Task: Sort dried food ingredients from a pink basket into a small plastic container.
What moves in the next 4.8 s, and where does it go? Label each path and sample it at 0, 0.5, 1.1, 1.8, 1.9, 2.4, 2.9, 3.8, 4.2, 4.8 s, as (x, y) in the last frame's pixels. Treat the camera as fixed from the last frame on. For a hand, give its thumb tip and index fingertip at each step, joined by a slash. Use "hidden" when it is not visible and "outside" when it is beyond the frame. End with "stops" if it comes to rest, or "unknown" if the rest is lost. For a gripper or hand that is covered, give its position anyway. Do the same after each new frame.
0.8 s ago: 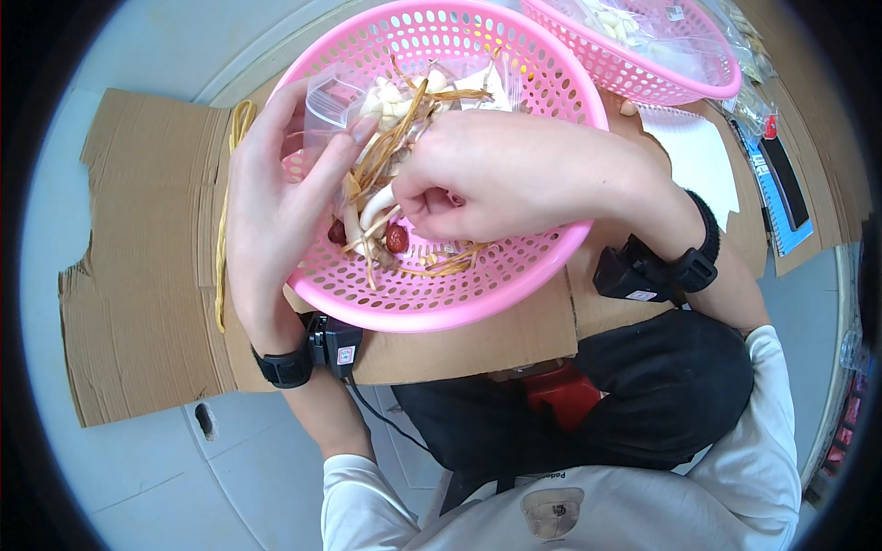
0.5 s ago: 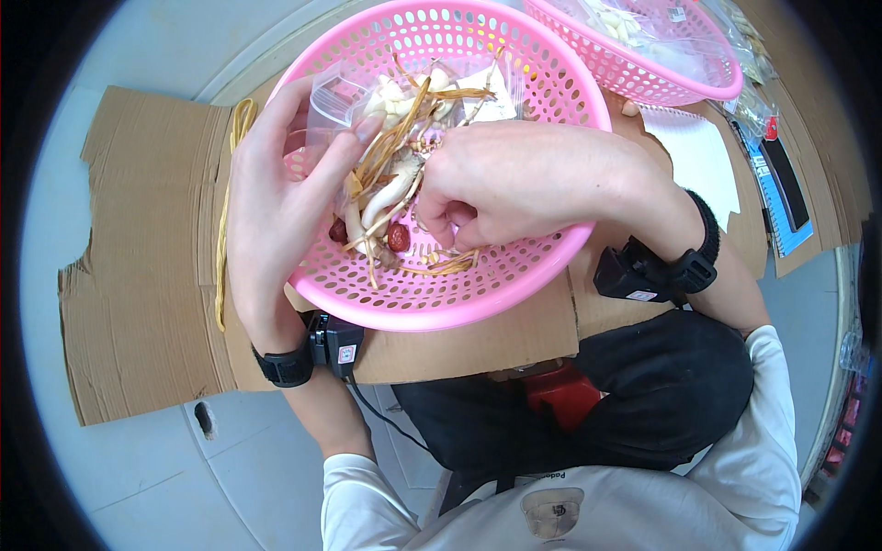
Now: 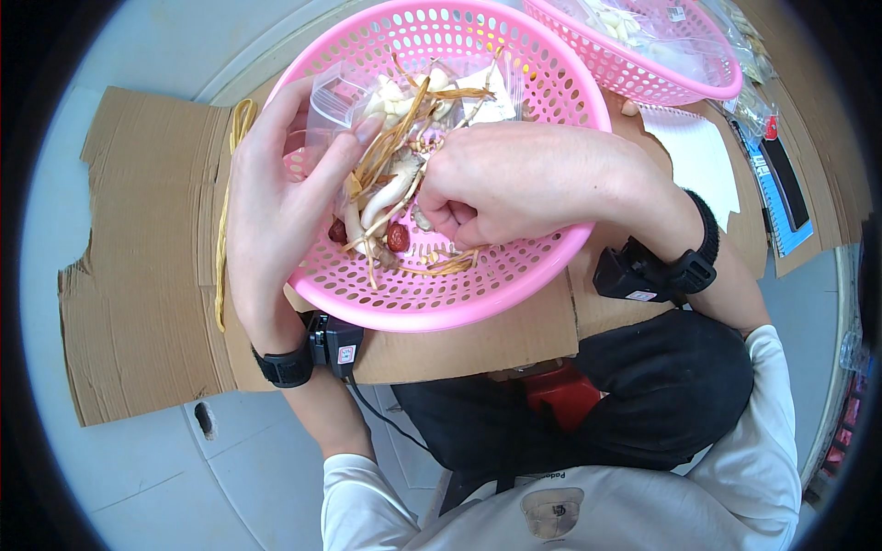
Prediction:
small clear plastic zip bag: (335, 124) (334, 125) (333, 125) (348, 145) (343, 141) (332, 119) stops
right hand: (462, 224)/(470, 217) (445, 208)/(456, 201) (401, 50)/(395, 53) (380, 123)/(368, 115) (370, 123)/(362, 114) (444, 221)/(449, 216) (463, 229)/(464, 221) (462, 208)/(466, 202) (463, 203)/(469, 190) (455, 209)/(470, 198)

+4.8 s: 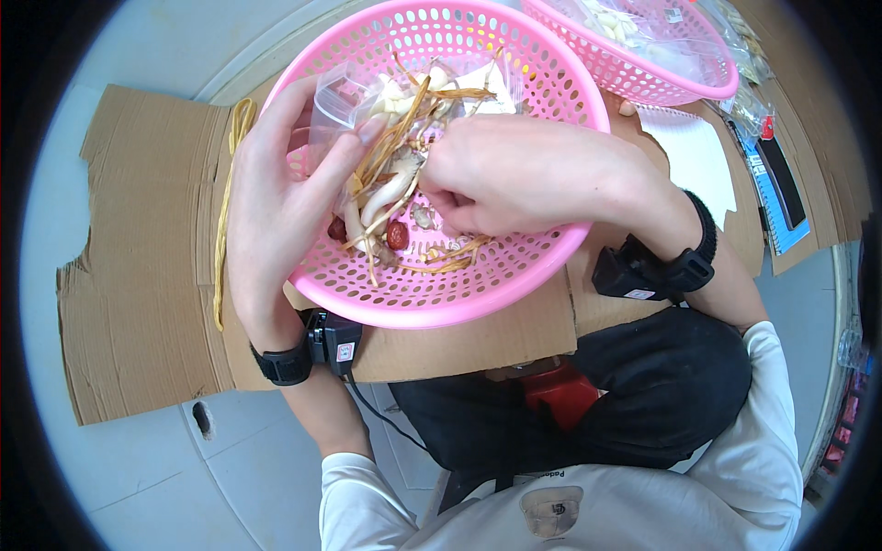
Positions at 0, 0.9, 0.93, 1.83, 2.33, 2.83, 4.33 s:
small clear plastic zip bag: (336, 120) (352, 147) (352, 146) (342, 126) stops
left hand: (369, 127)/(345, 90) (374, 167)/(362, 100) (375, 168)/(363, 100) (375, 136)/(349, 93) (376, 135)/(349, 94) (375, 137)/(350, 92) (367, 136)/(344, 91)
right hand: (453, 208)/(468, 197) (386, 105)/(383, 95) (389, 109)/(382, 99) (456, 222)/(454, 216) (456, 219)/(470, 213) (460, 215)/(473, 211) (412, 133)/(419, 121)

